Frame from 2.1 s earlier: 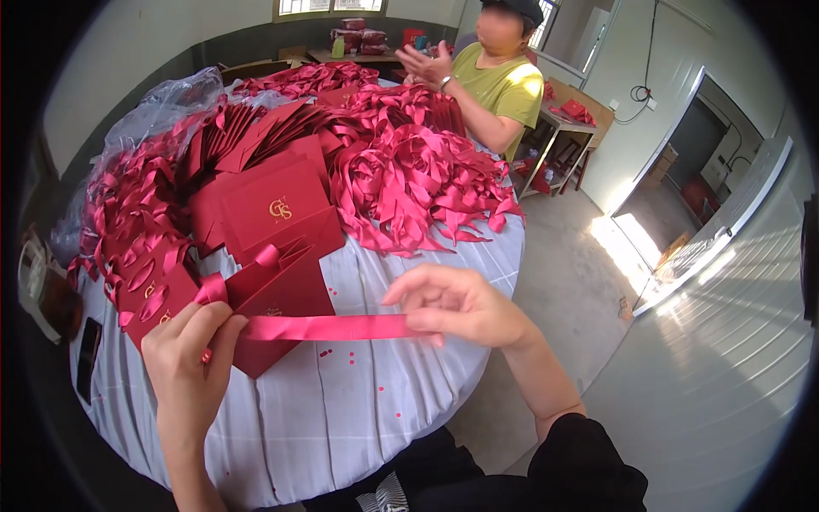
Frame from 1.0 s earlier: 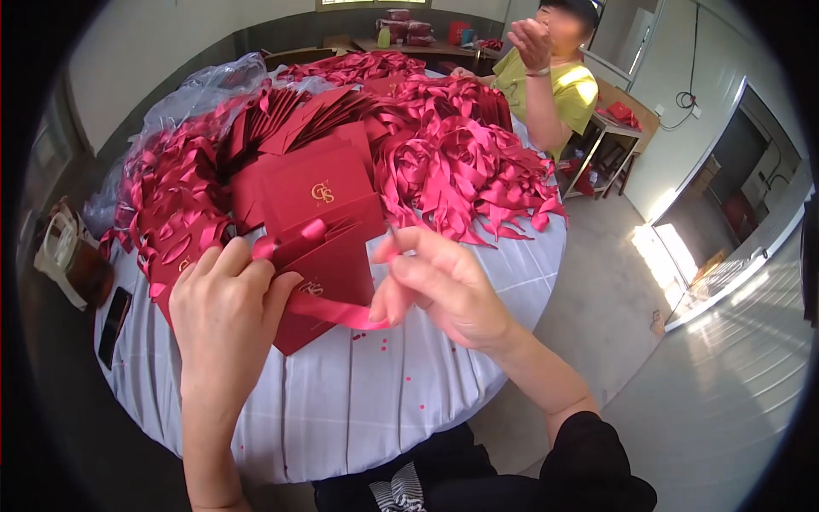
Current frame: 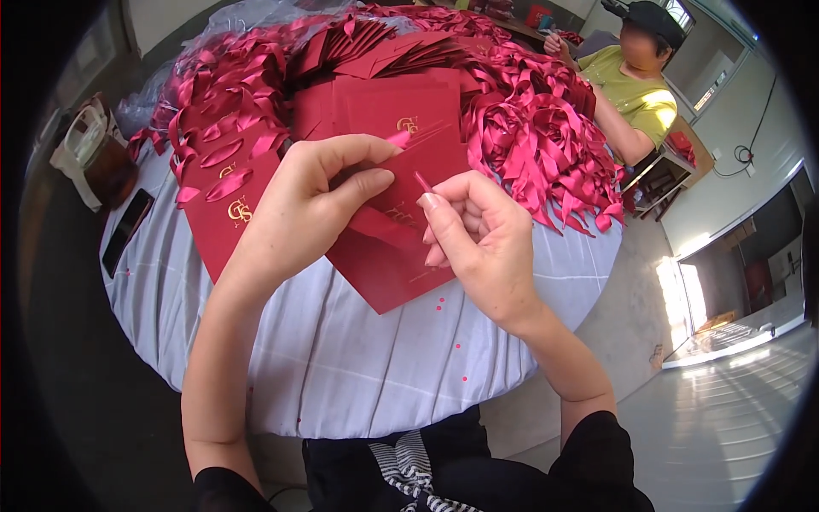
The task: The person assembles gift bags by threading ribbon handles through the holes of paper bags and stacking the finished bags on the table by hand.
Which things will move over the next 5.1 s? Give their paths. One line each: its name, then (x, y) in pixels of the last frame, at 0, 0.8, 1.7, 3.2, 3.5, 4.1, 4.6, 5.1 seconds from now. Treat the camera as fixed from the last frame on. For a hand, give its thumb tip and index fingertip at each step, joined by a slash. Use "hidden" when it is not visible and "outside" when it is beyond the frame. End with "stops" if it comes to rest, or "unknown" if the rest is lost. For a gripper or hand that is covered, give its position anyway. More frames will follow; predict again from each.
red paper gift bag with gold logo: (399, 237) (431, 233) (426, 272) (447, 273) (459, 276) stops
pink satin ribbon handle: (390, 230) (448, 206) (444, 273) (481, 190) (409, 194) (414, 207) (469, 185) (477, 195)
pink satin ribbon handle: (399, 140) (413, 151) hidden hidden hidden hidden hidden hidden
left hand: (384, 173)/(393, 156) (409, 214)/(436, 177) (400, 247)/(413, 221) (427, 281)/(420, 256) (433, 282)/(426, 272) (438, 288)/(430, 283) (444, 286)/(433, 279) (435, 277)/(432, 266)
right hand: (425, 201)/(427, 207) (447, 216)/(464, 223) (441, 244)/(446, 222) (456, 219)/(428, 218) (430, 191)/(424, 206) (429, 205)/(412, 219) (475, 146)/(461, 143) (474, 127)/(483, 156)

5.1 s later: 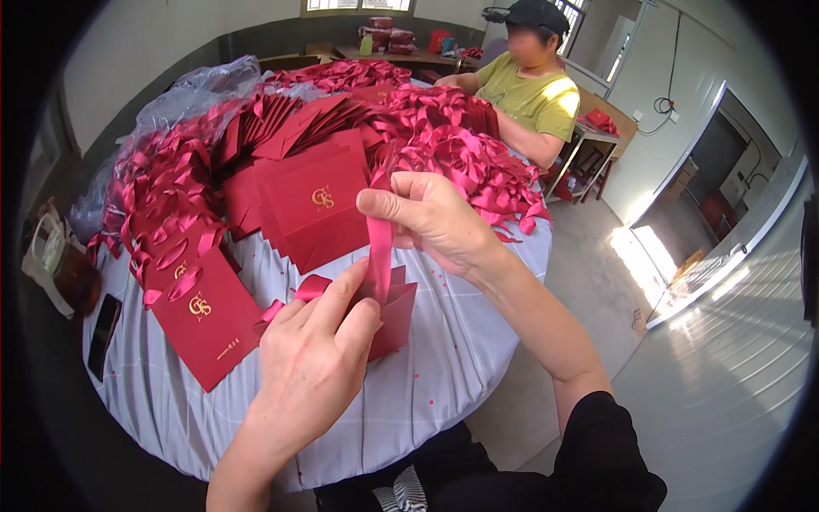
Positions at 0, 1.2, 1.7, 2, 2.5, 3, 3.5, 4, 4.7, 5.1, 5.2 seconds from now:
red paper gift bag with gold logo: (390, 317) (349, 333) (351, 354) (357, 364) (349, 382) (353, 380) (362, 374) (357, 379) (370, 376) (379, 383) (381, 384)
pink satin ribbon handle: (380, 250) (346, 326) (347, 332) (347, 329) (337, 338) (341, 336) (337, 329) (332, 336) (348, 341) (364, 342) (366, 344)
left hand: (367, 326)/(359, 318) (278, 302)/(292, 268) (312, 292)/(298, 325) (311, 296)/(305, 308) (284, 300)/(271, 305) (291, 331)/(308, 349) (335, 352)/(328, 313) (333, 358)/(323, 317) (340, 360)/(317, 302) (349, 363)/(341, 327) (351, 365)/(346, 332)
right hand: (361, 195)/(379, 215) (374, 254)/(351, 251) (367, 254)/(348, 264) (357, 275)/(347, 282) (351, 300)/(344, 299) (354, 285)/(344, 292) (357, 328)/(358, 313) (342, 340)/(345, 332) (302, 320)/(307, 316) (305, 317)/(314, 304) (305, 325)/(319, 324)

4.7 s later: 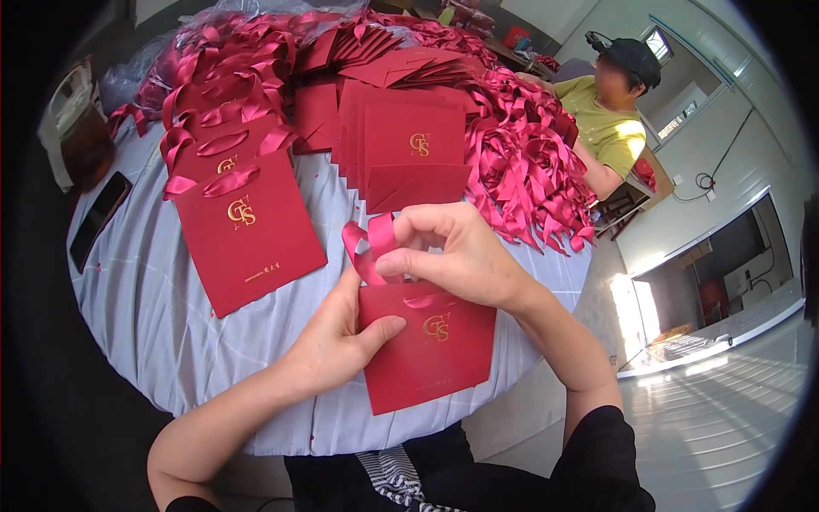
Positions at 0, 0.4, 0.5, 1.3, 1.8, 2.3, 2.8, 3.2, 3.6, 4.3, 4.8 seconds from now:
red paper gift bag with gold logo: (429, 343) (432, 353) (433, 354) (438, 367) (439, 372) (433, 383) (435, 377) (440, 377) (439, 380) (445, 376) (440, 373)
pink satin ribbon handle: (425, 301) (431, 306) (432, 309) (447, 324) (444, 327) (425, 334) (432, 333) (446, 339) (443, 340) (446, 339) (439, 327)
left hand: (403, 318)/(390, 248) (407, 324)/(404, 283) (408, 327)/(409, 289) (419, 340)/(422, 304) (416, 340)/(417, 319) (408, 350)/(402, 325) (409, 349)/(400, 325) (412, 357)/(406, 331) (410, 358)/(401, 336) (419, 356)/(411, 314) (380, 282)/(380, 231)
right hand: (381, 264)/(383, 261) (375, 261)/(382, 250) (374, 270)/(379, 272) (393, 202)/(363, 200) (378, 231)/(380, 250) (388, 301)/(398, 294) (475, 295)/(485, 321) (466, 287)/(457, 289) (473, 256)/(470, 256) (480, 250)/(478, 245) (469, 258)/(469, 248)

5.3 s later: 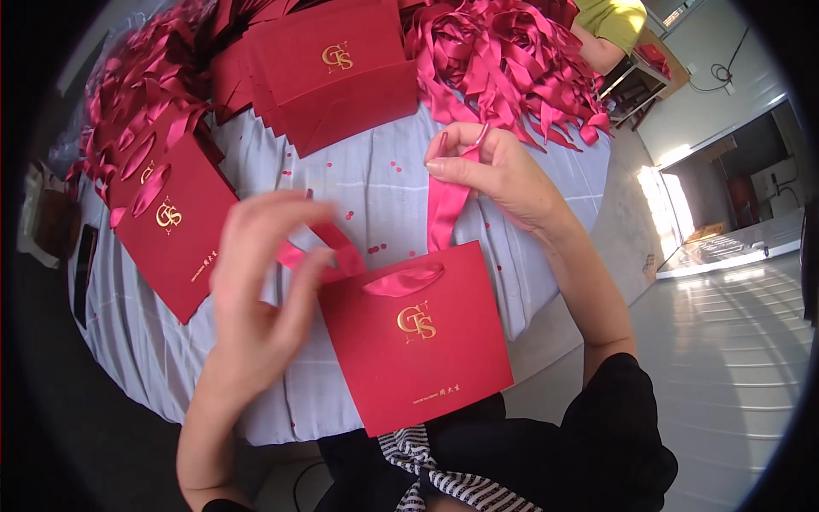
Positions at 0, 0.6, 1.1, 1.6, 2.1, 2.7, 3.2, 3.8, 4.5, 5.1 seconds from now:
red paper gift bag with gold logo: (416, 335) (473, 283) (372, 271) (375, 317) (384, 325) (385, 329) (391, 324) stops
pink satin ribbon handle: (404, 279) (433, 222) hidden hidden hidden hidden hidden hidden hidden hidden
pink satin ribbon handle: hidden hidden (341, 217) (355, 272) (353, 287) (347, 281) (363, 285) (372, 276) (365, 273) (364, 259)
left hand: (315, 253)/(313, 204) (428, 218)/(432, 205) (263, 214)/(285, 198) (395, 378)/(414, 319) (426, 400)/(430, 323) (433, 401)/(431, 331) (434, 398)/(445, 319) (435, 399)/(446, 321) (428, 404)/(432, 322) (428, 399)/(430, 318)
right hand: (433, 171)/(429, 164) (538, 95)/(481, 88) (407, 223)/(404, 164) (445, 257)/(446, 226) (394, 279)/(381, 265) (374, 280)/(379, 273) (286, 247)/(294, 235) (263, 216)/(273, 200) (421, 241)/(413, 200) (410, 230)/(416, 189)

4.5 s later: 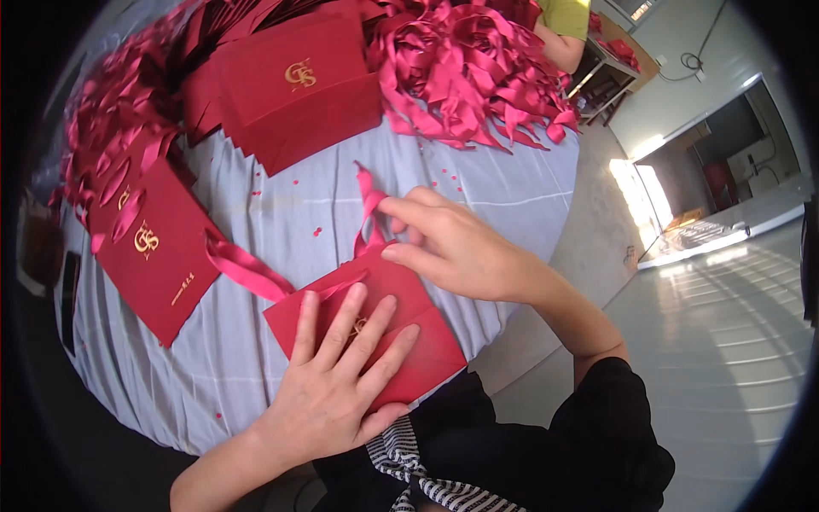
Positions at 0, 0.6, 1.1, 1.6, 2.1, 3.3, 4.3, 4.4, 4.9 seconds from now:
red paper gift bag with gold logo: (365, 335) (366, 329) (365, 329) (364, 328) (355, 324) (346, 253) (332, 210) (330, 211) (310, 213)
pink satin ribbon handle: (339, 287) (338, 273) (338, 278) (338, 286) (333, 280) (402, 210) (395, 205) (393, 205) (375, 142)
right hand: (391, 251)/(382, 211) (380, 241)/(384, 200) (362, 262)/(340, 246) (360, 208)/(361, 219) (365, 192)/(357, 211) (359, 269)/(378, 231) (346, 242)/(341, 254) (347, 240)/(342, 251) (371, 167)/(355, 104)

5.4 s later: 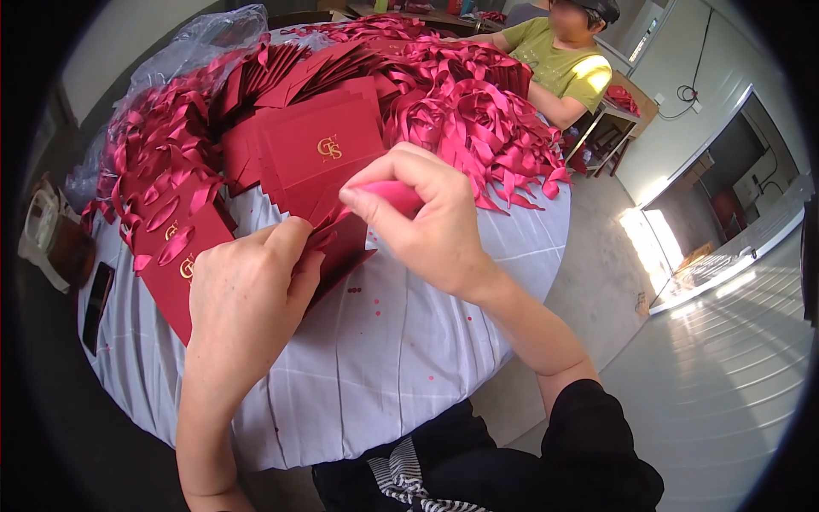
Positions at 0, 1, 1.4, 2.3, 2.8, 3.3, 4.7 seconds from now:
red paper gift bag with gold logo: (335, 256) (210, 283) (213, 283) (218, 277) (222, 278) (217, 265) (184, 222)
pink satin ribbon handle: hidden hidden hidden (186, 243) (188, 247) (185, 229) (160, 194)
pink satin ribbon handle: (384, 197) (178, 242) (188, 241) hidden hidden hidden hidden
stack of red gift bags with ribbon handles: (178, 247) (178, 247) (178, 247) (178, 247) (178, 247) (152, 197) (154, 159)
left hand: (308, 256)/(290, 252) (172, 261)/(162, 223) (176, 256)/(172, 233) (142, 279)/(149, 272) (184, 284)/(154, 258) (187, 272)/(144, 247) (168, 233)/(120, 196)
right hand: (354, 196)/(354, 192) (365, 197)/(352, 193) (349, 227)/(337, 228) (234, 256)/(237, 239) (232, 252)/(243, 219) (227, 241)/(240, 208) (243, 234)/(249, 220)

